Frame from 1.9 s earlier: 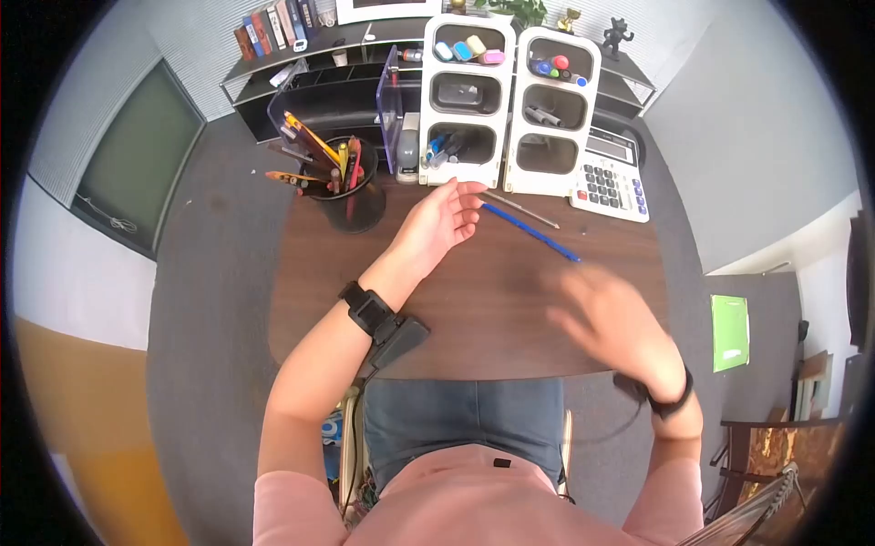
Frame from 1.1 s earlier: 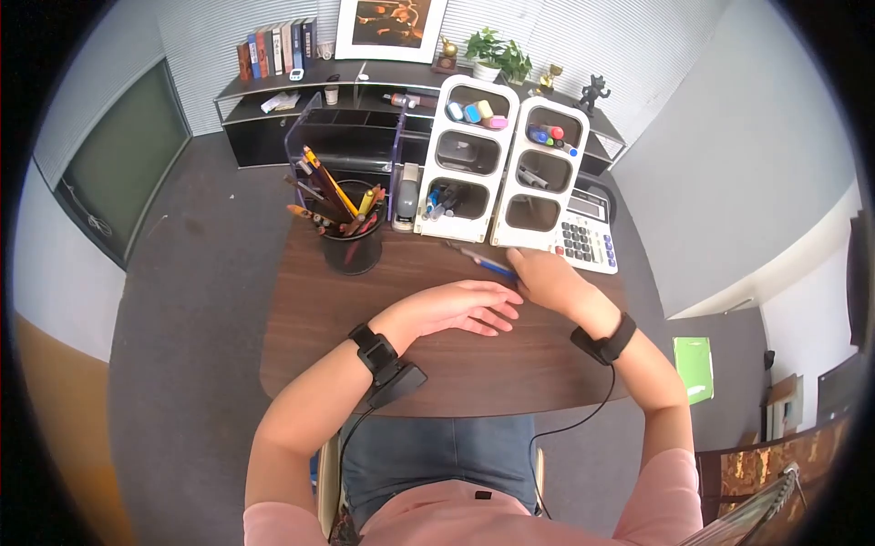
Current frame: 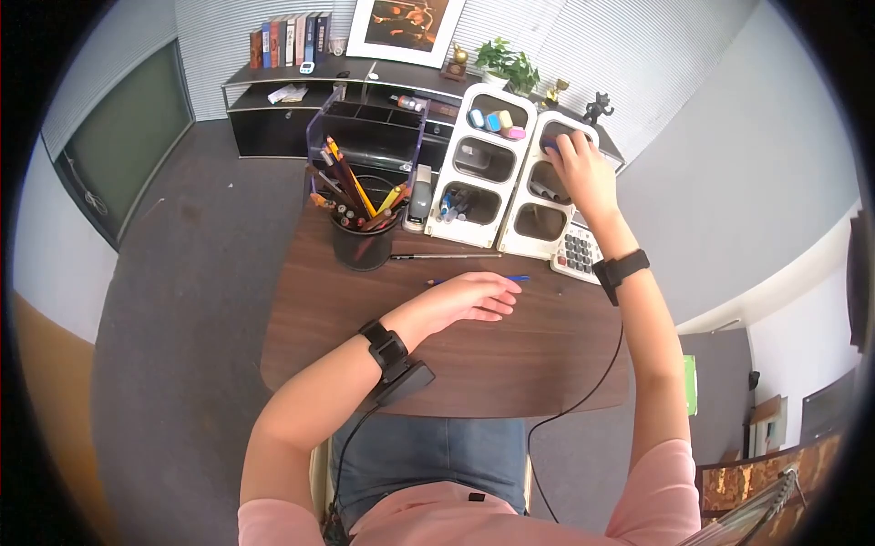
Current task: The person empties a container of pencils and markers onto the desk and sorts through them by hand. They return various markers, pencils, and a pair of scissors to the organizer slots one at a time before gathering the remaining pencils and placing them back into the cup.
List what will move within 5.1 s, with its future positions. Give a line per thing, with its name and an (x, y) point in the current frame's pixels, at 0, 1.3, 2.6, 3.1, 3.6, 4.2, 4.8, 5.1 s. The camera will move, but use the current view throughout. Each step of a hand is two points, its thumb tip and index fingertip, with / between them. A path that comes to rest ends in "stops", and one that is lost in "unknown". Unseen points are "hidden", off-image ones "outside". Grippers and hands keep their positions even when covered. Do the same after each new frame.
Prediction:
blue marker: (550, 145) (452, 247) stops
light blue pen: (447, 203) (447, 203) (447, 203) (447, 203) (447, 203) (447, 203) (458, 207) (501, 200)
pair of white and black pens: (541, 188) (541, 188) (541, 188) (541, 188) (550, 188) (465, 264) stops
left hand: (505, 284)/(517, 291) (515, 297)/(525, 304) (519, 312)/(529, 320) (517, 304)/(527, 315) (515, 302)/(527, 314) (516, 303)/(525, 307) stops
right hand: (547, 151)/(562, 147) (518, 241)/(525, 229) (509, 277)/(502, 265) (558, 213)/(556, 195) (557, 201)/(556, 189) (501, 240)/(497, 215) (470, 227)/(459, 215) (513, 209)/(516, 195)

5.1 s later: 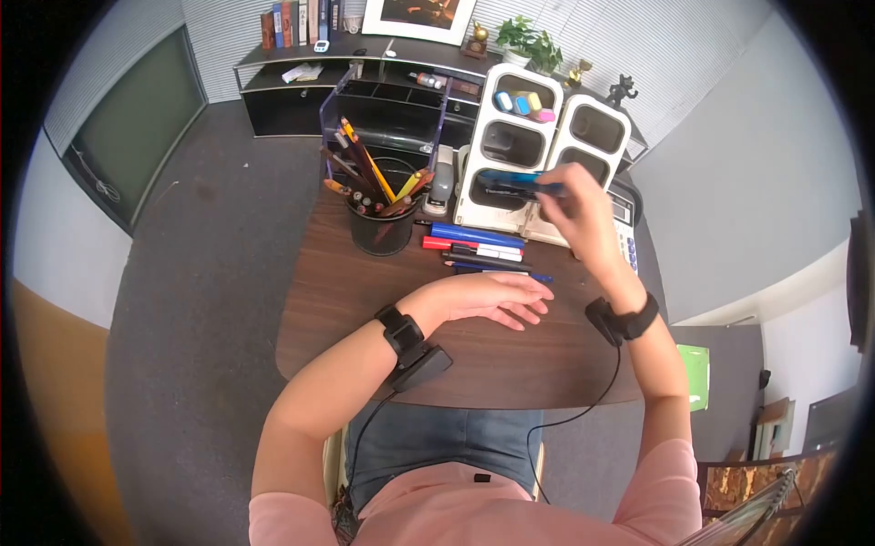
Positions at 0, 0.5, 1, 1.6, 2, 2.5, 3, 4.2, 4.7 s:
blue highlighter: (521, 105) (521, 105) (526, 107) (534, 110) (514, 226) (504, 259) stops
blue highlighter: (503, 101) (503, 101) (514, 102) (529, 105) (500, 251) (503, 242) stops
yellow highlighter: (535, 102) (535, 102) (541, 102) (550, 102) (517, 258) (563, 276) stops
pink highlighter: (544, 115) (544, 115) (536, 173) (524, 235) (517, 270) (513, 282) stops
bunch of colored pencils: (373, 177) (373, 177) (373, 177) (373, 177) (373, 177) (373, 177) (373, 177) (385, 165) (413, 147)
light blue pen: (526, 184) (522, 241) stops
gray capped pen: (509, 188) (449, 267) stops
left hand: (538, 288)/(549, 297) (539, 290)/(550, 293) (537, 289)/(550, 297) (539, 289)/(550, 299) (543, 307)/(553, 307) (529, 346)/(526, 338) (376, 230)/(316, 166) (425, 139)/(395, 111) (452, 110)/(437, 110)
right hand: (541, 198)/(544, 183) (545, 215)/(544, 182) (497, 113)/(506, 93) (549, 134)/(560, 114) (548, 226)/(555, 217) (554, 354)/(528, 371) (542, 324)/(505, 326) stops

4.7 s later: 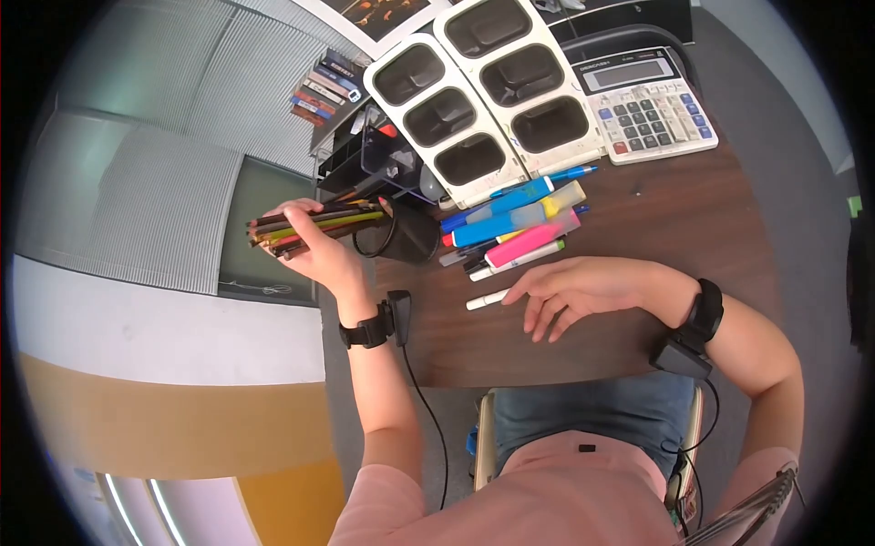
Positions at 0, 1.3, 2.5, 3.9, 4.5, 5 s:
blue highlighter: (498, 227) (498, 227) (498, 227) (493, 245) (441, 227) (459, 223)
bunch of colored pencils: (319, 225) (522, 200) stops
brown pencil: hidden (382, 212) (551, 220) hidden hidden hidden
left hand: (294, 206)/(290, 212) (372, 192)/(360, 197) (494, 321)/(490, 312) (496, 264)/(490, 234) (421, 194)/(453, 193) (429, 192)/(464, 192)
right hand: (533, 289)/(510, 303) (532, 308)/(505, 316) (532, 298)/(506, 305) (536, 275)/(506, 274) (542, 335)/(508, 322) (556, 323)/(540, 303)

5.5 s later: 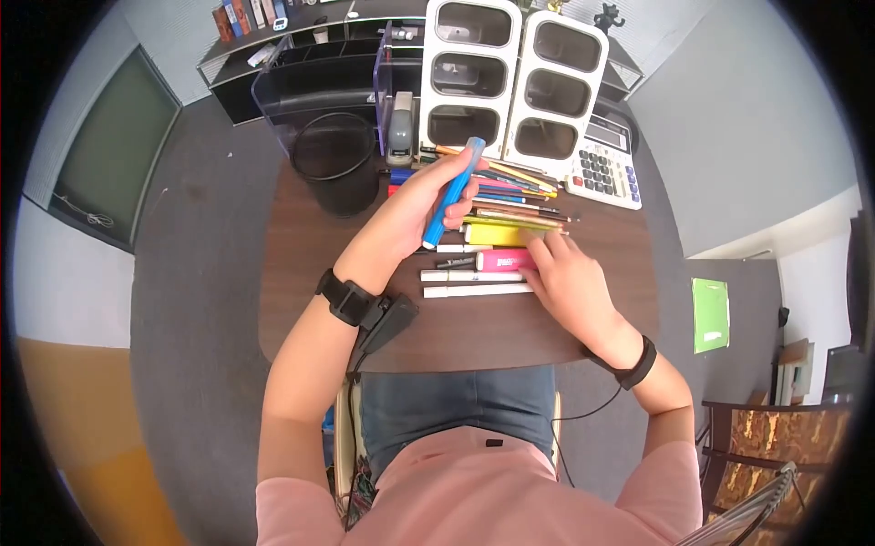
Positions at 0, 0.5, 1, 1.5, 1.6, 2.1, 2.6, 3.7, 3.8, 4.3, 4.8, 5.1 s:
blue highlighter: (453, 192) (473, 284) (492, 291) (494, 285) (493, 296) (491, 291) (493, 283) (480, 278) (478, 273) (557, 206) (624, 209) (626, 136)
blue highlighter: hidden hidden (467, 192) (467, 192) (467, 192) (481, 177) (495, 160) (486, 254) (486, 256) (547, 194) (618, 199) (620, 126)
yellow highlighter: (506, 236) (486, 227) (514, 224) (525, 181) (500, 188) (435, 190) (527, 117) (506, 261) (512, 261) (575, 187) (638, 202) (641, 137)
pink highlighter: (513, 259) (505, 238) (536, 235) (534, 201) (511, 205) (446, 201) (536, 155) (522, 282) (526, 279) (585, 216) (638, 218) (638, 161)
left hand: (465, 149)/(487, 166) (511, 267)/(514, 287) (524, 297)/(521, 281) (529, 261)/(526, 263) (533, 288)/(528, 288) (532, 286)/(528, 289) (527, 249)/(536, 277) (508, 212)/(530, 224) (510, 214)/(531, 228) (501, 193)/(546, 245) (504, 197)/(548, 245) (510, 201)/(550, 245)
right hand: (526, 272)/(530, 237) (522, 255)/(523, 224) (534, 239)/(537, 218) (530, 204)/(529, 183) (520, 203)/(509, 182) (461, 204)/(456, 180) (500, 176)/(500, 162) (528, 256)/(502, 228) (526, 261)/(509, 226) (554, 220)/(557, 185) (604, 214)/(607, 198) (629, 165)/(644, 143)

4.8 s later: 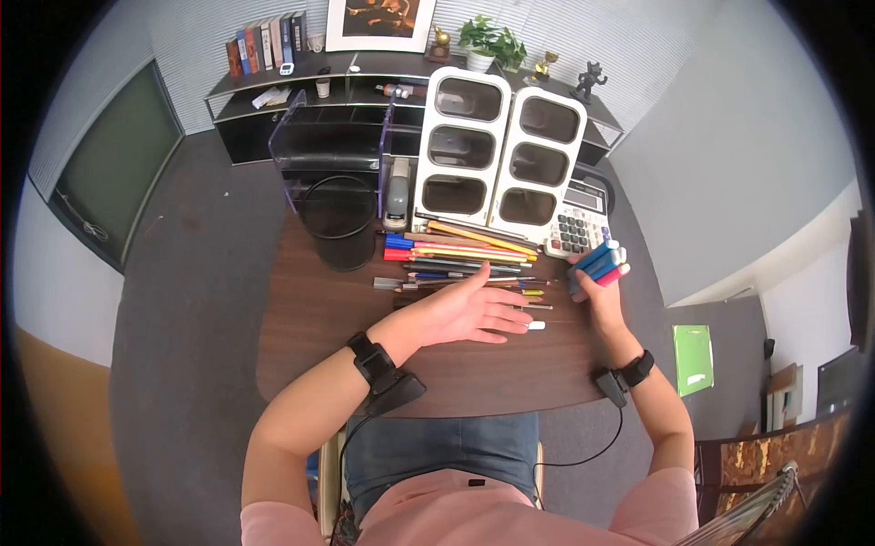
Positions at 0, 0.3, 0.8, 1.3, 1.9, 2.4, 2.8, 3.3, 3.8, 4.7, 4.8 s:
blue highlighter: (597, 268) (597, 202) hidden hidden (556, 130) stops
blue highlighter: (592, 258) (593, 192) hidden hidden (542, 124) stops
yellow highlighter: (611, 259) (612, 201) (556, 116) (556, 115) (556, 114) (556, 114) (556, 114) (556, 114) (556, 114) hidden hidden
pink highlighter: (611, 274) (610, 223) (554, 128) (540, 119) (524, 189) (519, 248) (548, 156) (541, 126) stops
bunch of colored pencils: (472, 250) (472, 250) (472, 250) (472, 250) (472, 250) (472, 250) (472, 250) (472, 250) (472, 250) (502, 264) (498, 266)
left hand: (488, 261)/(527, 303) (493, 264)/(529, 303) (498, 272)/(528, 306) (502, 280)/(527, 307) unknown
right hand: (579, 272)/(582, 257) (601, 227)/(614, 207) (577, 144)/(577, 120) (566, 132)/(569, 100) (550, 148)/(553, 130) (530, 259)/(534, 242) (560, 179)/(559, 156) (532, 174)/(509, 160) (543, 380)/(522, 393) (503, 359)/(482, 373) (498, 358)/(478, 369)

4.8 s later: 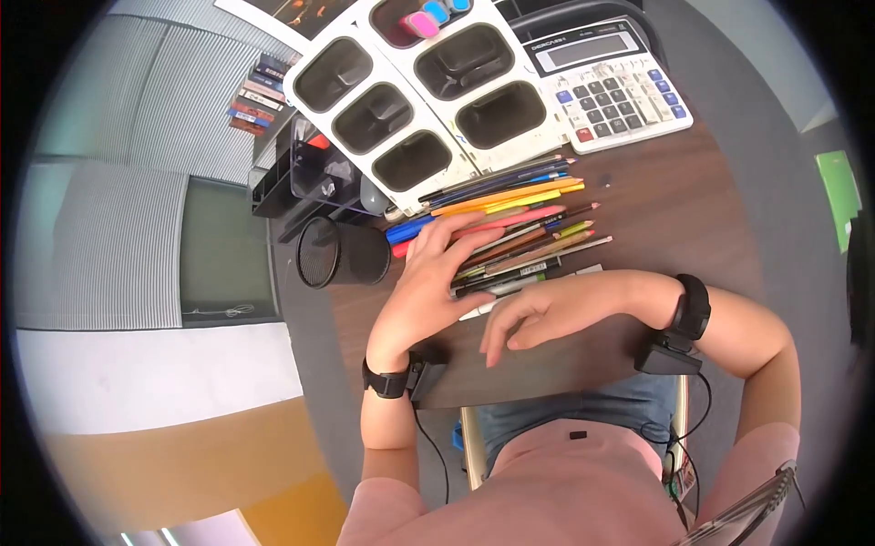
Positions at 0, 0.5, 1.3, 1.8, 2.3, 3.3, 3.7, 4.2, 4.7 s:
white marker: (481, 310) (481, 310) (481, 310) (481, 310) (481, 310) (481, 310) (481, 310) (481, 310) (501, 388)
white marker with green end: (509, 287) (509, 287) (509, 287) (509, 287) (509, 287) (509, 287) (509, 287) (509, 287) (527, 347)
pair of white and black pens: hidden (494, 293) (494, 293) (501, 294) (499, 294) (458, 302) (439, 258) (402, 344) (500, 349)
left hand: (488, 298)/(498, 233) (476, 258)/(470, 222) (485, 291)/(489, 241) (496, 309)/(501, 285) (493, 312)/(495, 291) (488, 298)/(476, 290) (447, 270)/(454, 254) (405, 350)/(399, 333) (504, 351)/(489, 323)
right hand: (513, 350)/(496, 364) (516, 347)/(497, 364) (548, 399)/(529, 410) (547, 397)/(527, 407) (540, 393)/(526, 405) (538, 390)/(534, 407) (536, 388)/(533, 404) unknown

